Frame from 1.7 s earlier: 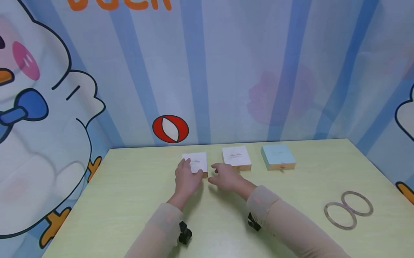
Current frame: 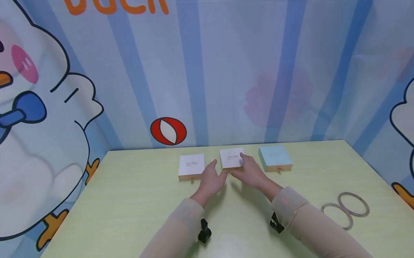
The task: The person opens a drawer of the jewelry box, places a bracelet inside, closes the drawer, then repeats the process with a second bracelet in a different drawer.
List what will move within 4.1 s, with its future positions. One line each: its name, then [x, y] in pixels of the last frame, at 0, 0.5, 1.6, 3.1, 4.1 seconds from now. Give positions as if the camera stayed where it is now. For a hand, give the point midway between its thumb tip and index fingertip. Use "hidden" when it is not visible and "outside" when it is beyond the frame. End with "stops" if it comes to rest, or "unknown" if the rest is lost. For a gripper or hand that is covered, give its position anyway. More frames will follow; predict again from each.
white jewelry box: [233, 159] [233, 160] [233, 161] [233, 168] [235, 175]
left hand: [219, 162] [222, 163] [223, 166] [223, 174] [225, 189]
right hand: [235, 159] [238, 160] [237, 165] [243, 172] [245, 179]

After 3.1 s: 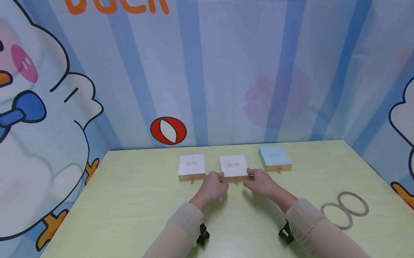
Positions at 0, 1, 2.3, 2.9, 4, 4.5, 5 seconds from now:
white jewelry box: [234, 168] [235, 174] [237, 182] [237, 186] [239, 190] stops
left hand: [223, 174] [225, 188] [223, 196] [224, 200] [227, 206] [226, 181] [231, 175]
right hand: [243, 171] [245, 178] [247, 185] [249, 189] [249, 189] [254, 194] [245, 200]

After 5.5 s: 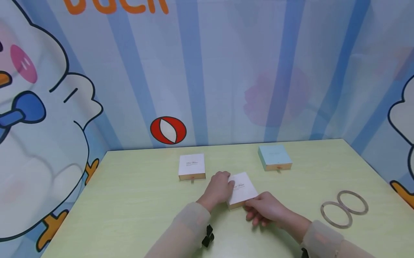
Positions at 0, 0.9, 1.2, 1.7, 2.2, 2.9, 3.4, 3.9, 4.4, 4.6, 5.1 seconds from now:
right hand: [241, 201] [243, 198] [243, 199] [244, 200] [244, 201] [245, 202] [246, 203] [247, 204] [247, 206] stops

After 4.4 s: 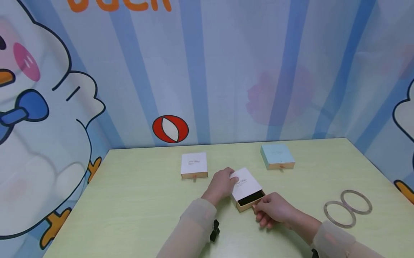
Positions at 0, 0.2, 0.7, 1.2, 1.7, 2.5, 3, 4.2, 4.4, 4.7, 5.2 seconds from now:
white jewelry box: [246, 188] [246, 188] [247, 189] [247, 190] [248, 191] [249, 192] [249, 193] stops
right hand: [250, 205] [250, 205] [251, 207] [251, 208] [253, 210] [255, 212] [256, 214] [259, 218] stops

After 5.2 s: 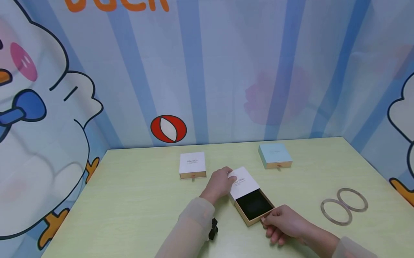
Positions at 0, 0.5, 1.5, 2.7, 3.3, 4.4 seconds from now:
right hand: [258, 218] [258, 218] [259, 217] [266, 213] [268, 211] [277, 207]

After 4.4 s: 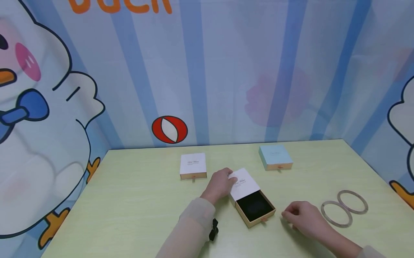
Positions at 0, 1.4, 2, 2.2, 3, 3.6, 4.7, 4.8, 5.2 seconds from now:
right hand: [277, 209] [296, 205] [304, 206] [307, 207] [314, 208] [315, 211] [316, 209] stops

